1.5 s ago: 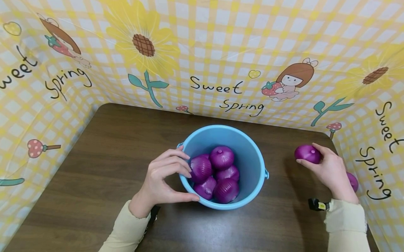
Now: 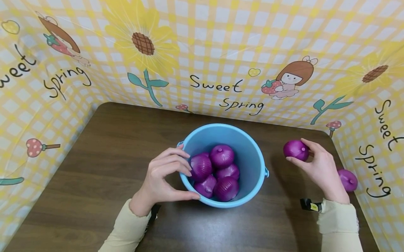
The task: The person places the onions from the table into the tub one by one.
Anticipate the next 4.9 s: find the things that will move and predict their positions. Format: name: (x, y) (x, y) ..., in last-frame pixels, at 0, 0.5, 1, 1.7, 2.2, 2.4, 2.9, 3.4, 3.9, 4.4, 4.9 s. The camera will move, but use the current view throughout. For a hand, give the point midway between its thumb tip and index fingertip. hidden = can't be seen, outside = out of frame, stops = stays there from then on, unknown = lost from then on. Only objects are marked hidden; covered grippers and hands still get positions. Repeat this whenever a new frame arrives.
purple onion: (295, 150) (293, 150) (291, 150) (289, 147) (288, 144) (288, 144) (288, 143) (286, 142) stops
right hand: (287, 148) (284, 148) (282, 147) (280, 146) (280, 144) stops

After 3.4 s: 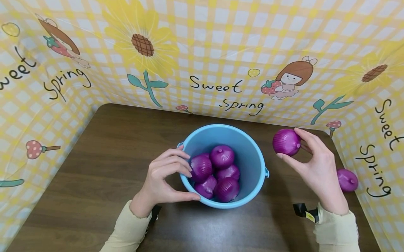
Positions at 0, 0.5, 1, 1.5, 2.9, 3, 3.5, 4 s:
purple onion: (287, 142) (286, 142) (287, 141) (285, 140) (270, 144) (267, 144) (252, 151) (236, 158)
right hand: (278, 143) (278, 143) (279, 142) (279, 143) (262, 144) (260, 145) (246, 152) (233, 159)

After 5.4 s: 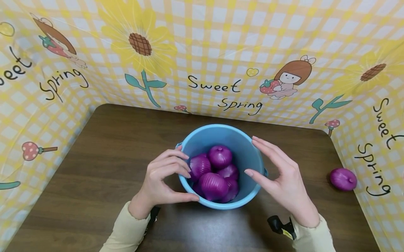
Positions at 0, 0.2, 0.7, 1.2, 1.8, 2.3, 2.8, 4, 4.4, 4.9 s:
right hand: (242, 155) (246, 154) (253, 152) (264, 150) (273, 152) (280, 154) (285, 154) (298, 160) (308, 161) (323, 164)

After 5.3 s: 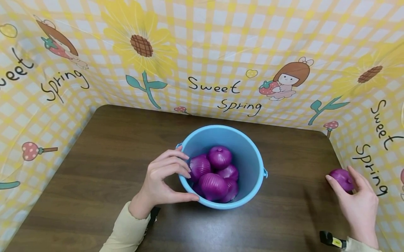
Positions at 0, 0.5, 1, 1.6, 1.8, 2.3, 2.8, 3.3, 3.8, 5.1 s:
purple onion: (341, 180) (340, 180) (340, 180) (337, 179) (332, 178) (331, 178) (331, 177) (327, 177) (324, 175) (315, 167)
right hand: (330, 170) (328, 174) (329, 174) (326, 171) (324, 170) (323, 171) (320, 170) (315, 170) (312, 167) (304, 160)

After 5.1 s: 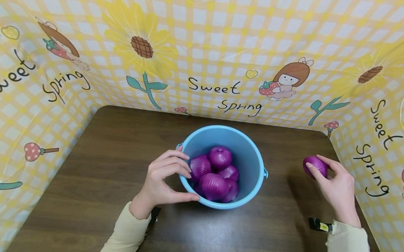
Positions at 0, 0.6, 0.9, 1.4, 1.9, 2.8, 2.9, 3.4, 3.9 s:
purple onion: (315, 167) (308, 165) (305, 164) (298, 161) (292, 159) (279, 153) (278, 152) (270, 152) (256, 155)
right hand: (304, 160) (296, 158) (294, 157) (286, 155) (281, 152) (268, 149) (267, 149) (259, 148) (246, 153)

